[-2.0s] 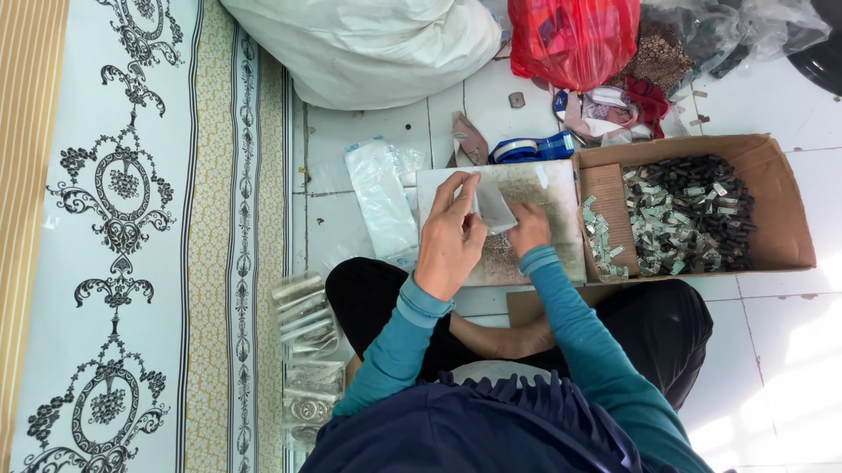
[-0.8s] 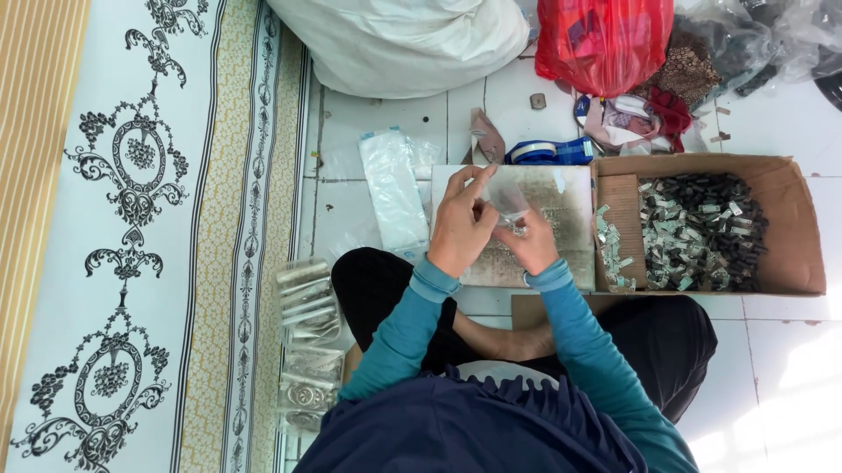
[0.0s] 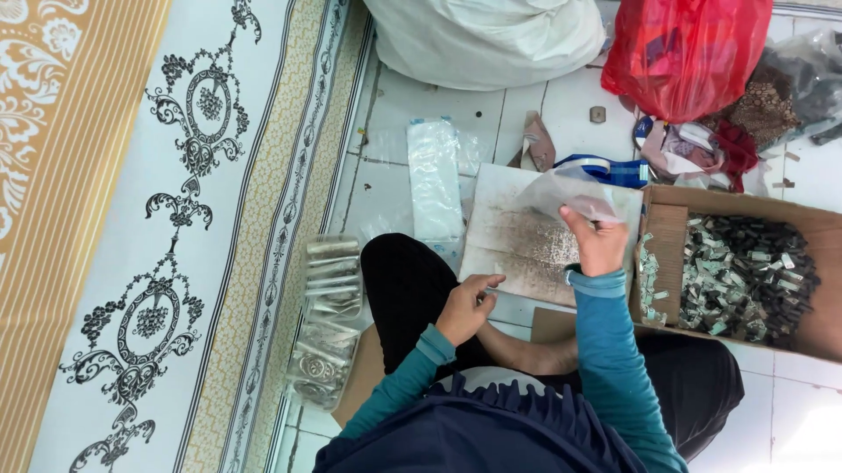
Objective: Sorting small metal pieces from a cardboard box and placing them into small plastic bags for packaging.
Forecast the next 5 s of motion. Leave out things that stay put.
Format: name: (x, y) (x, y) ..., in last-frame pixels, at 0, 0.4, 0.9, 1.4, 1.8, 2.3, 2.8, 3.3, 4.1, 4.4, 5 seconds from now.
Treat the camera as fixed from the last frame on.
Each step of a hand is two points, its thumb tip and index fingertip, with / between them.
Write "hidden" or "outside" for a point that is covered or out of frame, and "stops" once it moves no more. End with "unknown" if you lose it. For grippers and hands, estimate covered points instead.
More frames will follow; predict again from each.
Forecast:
small clear plastic bag with metal pieces: (566, 197) (561, 193) (554, 195) (525, 244) (528, 251) (533, 241) (527, 244) (524, 238) (527, 241) (526, 239) (530, 269)
left hand: (491, 294)/(501, 274) (489, 298)/(505, 277) (487, 295)/(501, 274) (515, 240)/(518, 225) (538, 251)/(543, 219) (510, 261)/(521, 250) (506, 256)/(505, 231) (532, 275)/(530, 246) (533, 287)/(527, 245) (515, 266)/(513, 233) (548, 273)/(564, 241)
right hand: (555, 211)/(565, 204) (553, 204)/(560, 201) (545, 212)/(552, 203) (529, 285)/(528, 280) (530, 296)/(529, 289) (547, 269)/(547, 269) (545, 247)/(560, 241) (537, 244)/(535, 234) (545, 242)/(541, 232) (542, 262)/(556, 231) (555, 312)/(550, 304)

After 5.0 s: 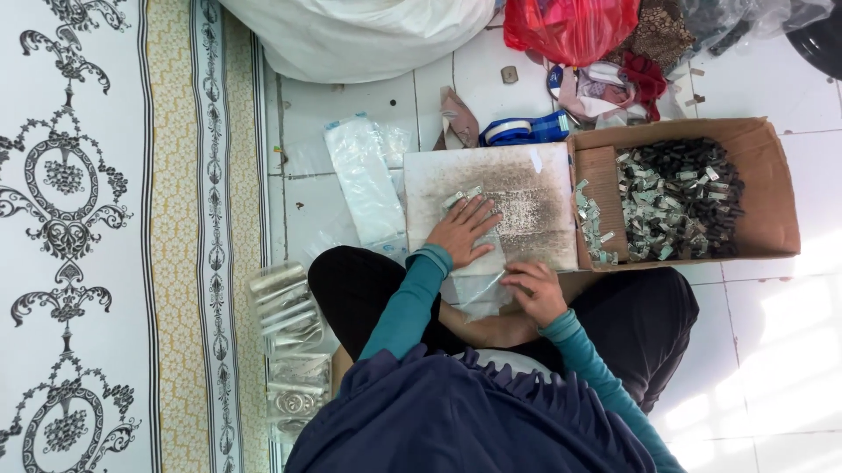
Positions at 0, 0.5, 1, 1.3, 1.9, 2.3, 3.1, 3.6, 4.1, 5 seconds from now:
small clear plastic bag with metal pieces: (475, 250) (474, 252) (473, 230) (466, 227) (466, 220) (467, 220) (467, 218) (466, 212) stops
left hand: (494, 249)/(501, 214) (495, 265)/(509, 235) (474, 263)/(483, 243) (454, 268)/(455, 256) (487, 261)/(475, 226) (486, 265)/(473, 228) (464, 241)/(467, 232) (451, 221)/(450, 219) (445, 219)/(444, 209) (468, 230)/(465, 221)
right hand: (507, 286)/(500, 280) (502, 287)/(491, 281) (498, 254)/(496, 250) (487, 224)/(492, 220) (482, 228)/(475, 221) (486, 225)/(474, 213) (481, 249)/(483, 227) (484, 217)/(493, 220) (479, 208)/(495, 218) (478, 229)/(477, 219)

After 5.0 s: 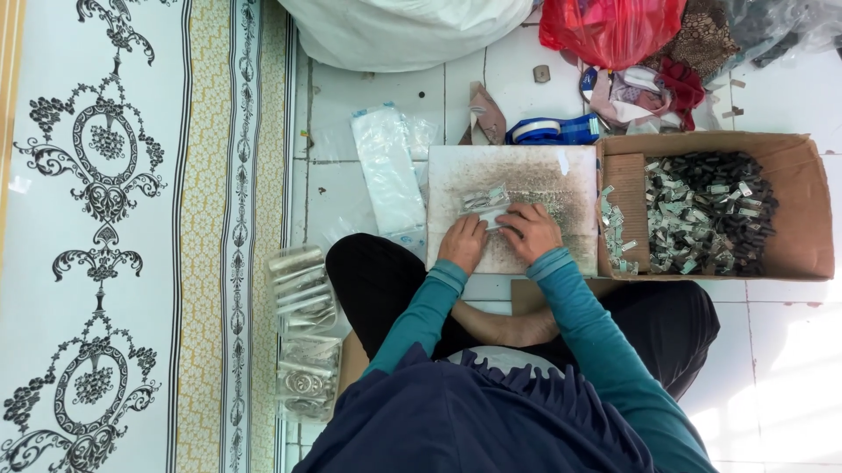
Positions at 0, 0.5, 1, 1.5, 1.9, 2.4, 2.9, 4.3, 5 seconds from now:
left hand: (488, 229)/(485, 220) (480, 224)/(474, 226) (470, 221)/(470, 219) (475, 223)/(476, 218) (476, 222)/(473, 221) (468, 218)/(474, 211) (473, 222)/(489, 219) (467, 230)/(488, 218) (467, 231)/(488, 218)
right hand: (498, 229)/(498, 219) (504, 224)/(507, 218) (504, 218)/(512, 216) (503, 222)/(504, 212) (507, 218)/(511, 214) (503, 209)/(515, 213) (505, 214)/(515, 215) (582, 140)/(582, 136) (601, 132)/(607, 112)

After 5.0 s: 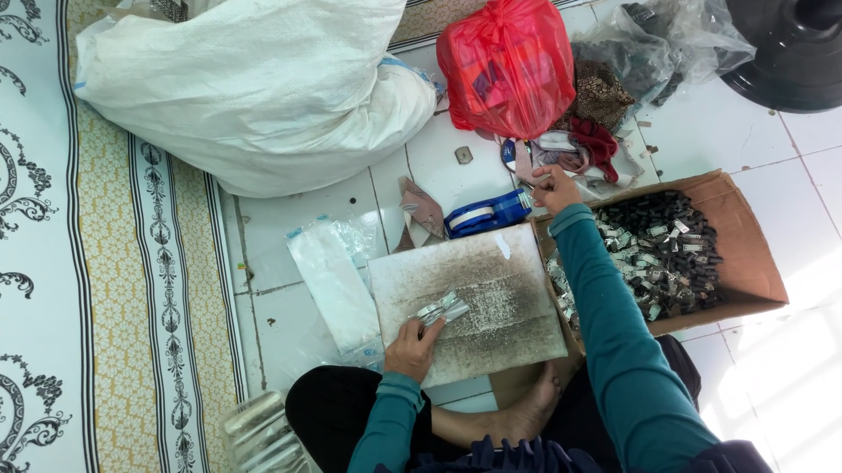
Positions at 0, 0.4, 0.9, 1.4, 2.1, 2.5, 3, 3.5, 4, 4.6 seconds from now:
small clear plastic bag with metal pieces: (442, 311) (444, 312) (443, 312) (441, 311) (437, 307) (440, 306) (452, 294) (439, 305) (351, 409) (312, 458)
left hand: (423, 332)/(440, 316) (427, 329)/(444, 321) (428, 329)/(444, 321) (424, 326)/(441, 318) (424, 324)/(432, 326) (429, 327)/(430, 334) (441, 324)/(441, 321) (425, 319)/(434, 311) (311, 438)/(316, 421) outside
right hand: (534, 195)/(534, 176) (539, 193)/(540, 178) (536, 194)/(537, 184) (536, 180)/(540, 162) (453, 304)/(430, 280) (458, 298)/(431, 269) (455, 297)/(464, 242) (432, 334)/(428, 317) (339, 427)/(338, 422) (296, 468)/(289, 461)

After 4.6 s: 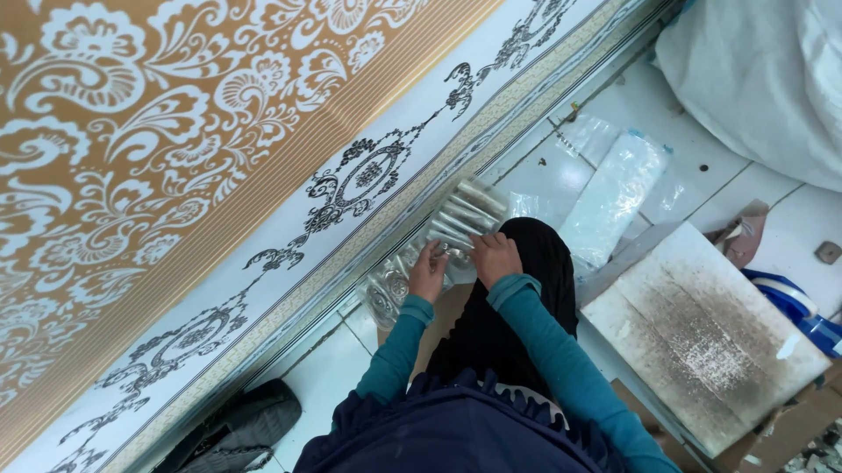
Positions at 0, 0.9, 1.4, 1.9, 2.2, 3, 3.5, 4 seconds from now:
pinkish-brown cloth rag: (743, 234) (743, 234) (743, 234) (743, 234) (797, 296) (676, 377) (671, 351) (690, 350)
left hand: (444, 255)/(437, 241) (662, 349)/(679, 353) (713, 303)/(719, 293) (729, 267)/(706, 258) (822, 295)/(818, 288) (659, 355)/(647, 333) (671, 323)/(661, 314) (684, 335)/(681, 311)
right hand: (470, 248)/(471, 239) (689, 362)/(692, 352) (685, 371)/(693, 367) (691, 379)/(699, 374) (691, 376)/(695, 371) (699, 364)/(694, 358) (706, 371)/(698, 351) (742, 393)/(710, 348)

